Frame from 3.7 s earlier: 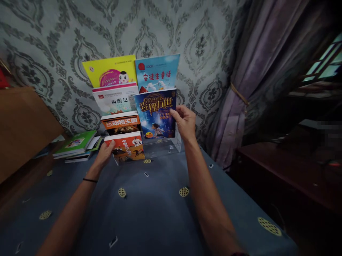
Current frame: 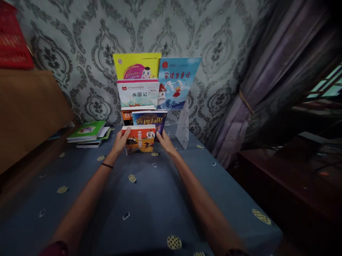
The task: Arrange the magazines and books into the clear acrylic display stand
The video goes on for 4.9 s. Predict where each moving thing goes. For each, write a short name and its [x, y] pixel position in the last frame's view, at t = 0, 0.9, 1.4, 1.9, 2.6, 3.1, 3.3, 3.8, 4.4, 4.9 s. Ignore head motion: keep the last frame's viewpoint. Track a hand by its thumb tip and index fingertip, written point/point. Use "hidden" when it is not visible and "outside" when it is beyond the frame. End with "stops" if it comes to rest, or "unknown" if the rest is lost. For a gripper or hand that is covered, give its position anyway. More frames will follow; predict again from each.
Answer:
dark blue book with gold title: [150, 122] [149, 122] [151, 121] [198, 102] [199, 103] [193, 102] [189, 102] [170, 105] [160, 105] [148, 104]
left hand: [130, 127]/[134, 129] [134, 132]/[132, 129] [132, 132]/[131, 130] [119, 121]/[119, 120] [129, 116]/[129, 116] [133, 117]/[130, 115] [135, 117]/[128, 118] [137, 117]/[133, 117] [135, 117]/[133, 116] [134, 116]/[134, 114]
right hand: [156, 131]/[154, 129] [155, 131]/[153, 130] [164, 125]/[162, 129] [212, 111]/[203, 120] [212, 111]/[203, 119] [210, 112]/[201, 119] [205, 112]/[196, 119] [186, 113]/[180, 118] [175, 111]/[171, 117] [161, 112]/[160, 120]

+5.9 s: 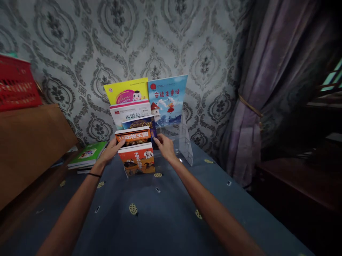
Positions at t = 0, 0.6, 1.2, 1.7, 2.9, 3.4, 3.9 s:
dark blue book with gold title: [141, 126] [158, 124] [190, 124] [185, 123] [209, 112] [181, 97] [169, 109]
left hand: [126, 140]/[128, 135] [127, 138]/[128, 137] [117, 117]/[115, 117] [120, 116]/[119, 120] [115, 116]/[115, 119] [160, 104]/[156, 93] unknown
right hand: [154, 138]/[153, 139] [167, 124]/[165, 130] [205, 125]/[199, 132] [200, 125]/[195, 132] [225, 112]/[216, 120] [197, 94]/[191, 102] [180, 104]/[178, 110]

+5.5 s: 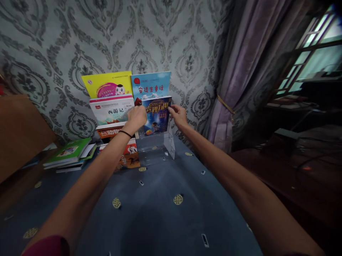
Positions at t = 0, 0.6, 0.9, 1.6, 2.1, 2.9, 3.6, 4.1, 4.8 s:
dark blue book with gold title: [156, 116] [156, 115] [157, 116] [157, 115] [156, 116] [155, 116] [155, 116] [156, 117] [163, 103]
right hand: [167, 107]/[166, 107] [169, 99]/[166, 103] [168, 99]/[167, 104] [165, 107]/[168, 108] [168, 110]/[168, 110] [168, 112]/[166, 111] [167, 116]/[166, 115] [165, 116]/[166, 115] [174, 98]/[173, 100]

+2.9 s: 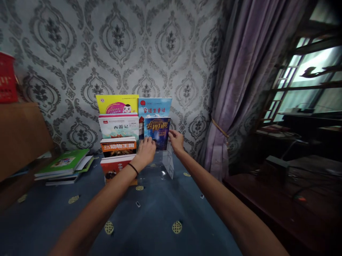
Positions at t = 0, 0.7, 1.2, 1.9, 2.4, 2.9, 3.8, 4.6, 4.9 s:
dark blue book with gold title: [157, 134] [157, 134] [158, 135] [165, 124] [159, 142] [157, 149] [159, 150] [163, 148] [161, 155]
left hand: [151, 147]/[153, 144] [155, 157]/[157, 152] [137, 213]/[145, 210] [126, 235]/[134, 230] stops
right hand: [168, 131]/[167, 130] [167, 135]/[167, 134] [166, 135]/[167, 134] [175, 121]/[174, 122] [168, 136]/[170, 139] [165, 142]/[169, 147] [168, 143]/[168, 142] [175, 142]/[174, 144] [172, 149]/[173, 153]

